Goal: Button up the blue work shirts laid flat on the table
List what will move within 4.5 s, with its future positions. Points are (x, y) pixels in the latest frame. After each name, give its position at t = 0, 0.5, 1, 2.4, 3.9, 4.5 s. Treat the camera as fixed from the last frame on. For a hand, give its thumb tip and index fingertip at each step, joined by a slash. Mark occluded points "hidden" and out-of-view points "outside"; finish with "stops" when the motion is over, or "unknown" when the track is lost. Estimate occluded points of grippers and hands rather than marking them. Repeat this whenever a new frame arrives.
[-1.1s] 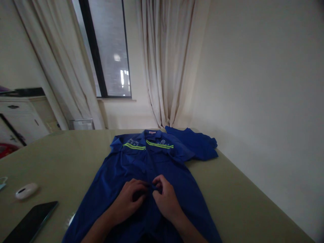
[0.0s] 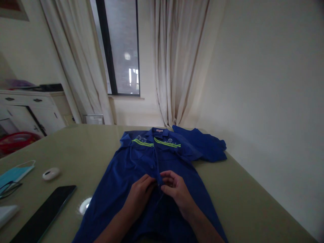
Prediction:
left hand: (154, 183)/(159, 183) (154, 187)/(158, 188) (155, 187)/(159, 189) (155, 182)/(155, 179) (146, 180)/(151, 176) (149, 178)/(153, 178)
right hand: (161, 187)/(160, 175) (160, 183)/(161, 185) (162, 189)/(159, 187) (159, 185)/(156, 187) (152, 183)/(152, 173) (154, 184)/(156, 183)

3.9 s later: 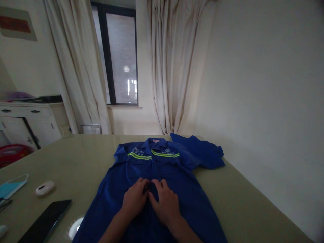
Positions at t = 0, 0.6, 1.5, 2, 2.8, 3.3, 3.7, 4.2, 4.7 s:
left hand: (145, 190)/(150, 186) (148, 188)/(152, 188) (148, 186)/(152, 189) (150, 185)/(153, 184) (150, 185)/(155, 182) (151, 186)/(155, 184) (150, 187)/(154, 186) (152, 185)/(152, 183) (150, 188)/(151, 186)
right hand: (151, 193)/(151, 183) (154, 194)/(155, 193) (159, 181)/(156, 175) (160, 180)/(157, 180) (156, 184)/(154, 185) (157, 183)/(156, 185) (154, 183)/(150, 187) (154, 188)/(152, 189) (154, 186)/(154, 188)

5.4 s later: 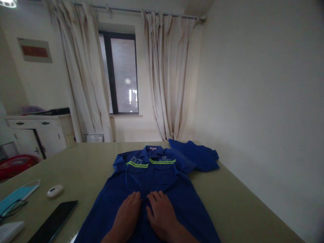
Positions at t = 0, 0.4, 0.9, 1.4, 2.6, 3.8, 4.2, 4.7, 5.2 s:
left hand: (135, 202)/(141, 200) (135, 214)/(136, 216) (141, 196)/(145, 190) (146, 182)/(147, 183) (149, 181)/(152, 179) (149, 185)/(153, 182) (147, 184)/(152, 182) (145, 184)/(150, 184) (148, 183)/(149, 186)
right hand: (147, 204)/(145, 198) (150, 184)/(152, 182) (158, 175)/(156, 180) (154, 176)/(153, 182) (153, 183)/(150, 182) stops

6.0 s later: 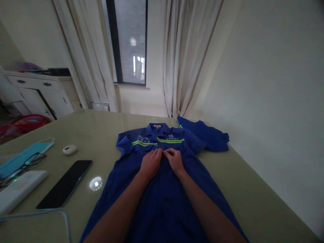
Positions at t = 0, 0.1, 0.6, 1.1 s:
blue work shirt with neon stripes: (160, 167) (160, 167) (157, 176) (157, 169)
left hand: (160, 155)/(162, 155) (157, 153)/(159, 152) (152, 166)/(151, 156) (153, 148)/(153, 142)
right hand: (165, 150)/(162, 152) (164, 151)/(162, 149) (163, 171)/(161, 161) (164, 148)/(165, 146)

